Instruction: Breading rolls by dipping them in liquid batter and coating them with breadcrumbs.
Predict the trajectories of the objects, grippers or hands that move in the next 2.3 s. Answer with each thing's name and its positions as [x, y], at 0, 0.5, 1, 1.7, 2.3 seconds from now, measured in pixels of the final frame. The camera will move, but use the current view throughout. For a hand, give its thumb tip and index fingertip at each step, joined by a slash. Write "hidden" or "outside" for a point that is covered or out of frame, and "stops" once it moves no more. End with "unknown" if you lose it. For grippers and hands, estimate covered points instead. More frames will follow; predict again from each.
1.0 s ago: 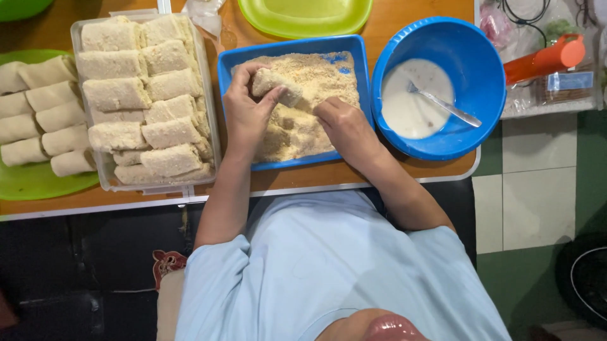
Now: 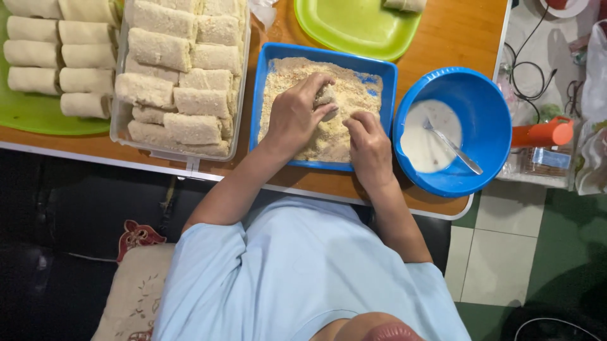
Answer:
breadcrumb-coated roll: [324, 100] [325, 97] [309, 87] [151, 78] [156, 82]
left hand: [334, 106]/[330, 81] [336, 104]/[330, 77] [321, 91]/[309, 69] [154, 70]/[117, 53] [152, 79]/[118, 62]
right hand: [351, 130]/[346, 121] [352, 129]/[347, 120] [343, 135]/[343, 127] [339, 138]/[338, 130] [337, 139]/[339, 136]

